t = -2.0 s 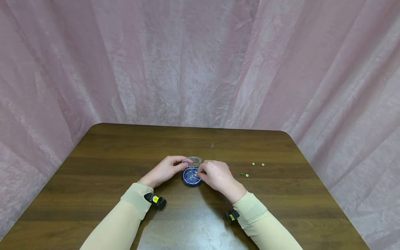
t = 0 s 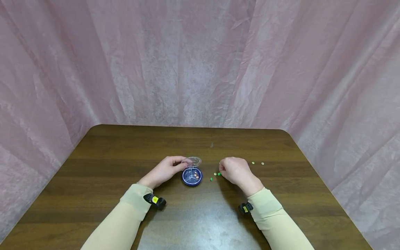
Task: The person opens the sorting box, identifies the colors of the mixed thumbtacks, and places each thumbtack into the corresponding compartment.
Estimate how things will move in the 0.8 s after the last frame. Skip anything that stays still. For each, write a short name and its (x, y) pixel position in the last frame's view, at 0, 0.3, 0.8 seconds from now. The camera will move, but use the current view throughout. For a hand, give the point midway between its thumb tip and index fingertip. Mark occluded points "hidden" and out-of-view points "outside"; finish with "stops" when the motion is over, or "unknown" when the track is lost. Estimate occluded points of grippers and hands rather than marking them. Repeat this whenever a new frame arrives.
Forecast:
right hand: (222, 171) (221, 169) (206, 159)

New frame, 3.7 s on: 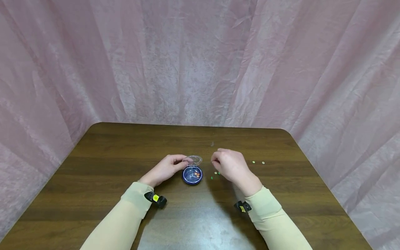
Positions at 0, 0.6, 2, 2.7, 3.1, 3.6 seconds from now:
red thumbtack: hidden (224, 173) (223, 174) (222, 173) (220, 166) (213, 155)
right hand: (212, 163) (226, 172) (228, 170) (226, 172) (219, 166) (211, 156)

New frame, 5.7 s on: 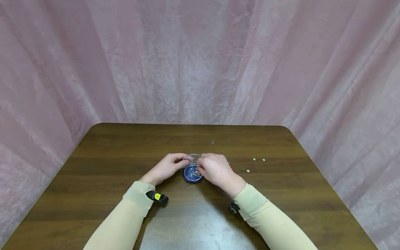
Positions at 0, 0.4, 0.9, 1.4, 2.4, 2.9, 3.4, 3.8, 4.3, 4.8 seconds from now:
red thumbtack: hidden (232, 168) (232, 168) (232, 168) (232, 169) (232, 170) (231, 170) (231, 169) (224, 162) (220, 154)

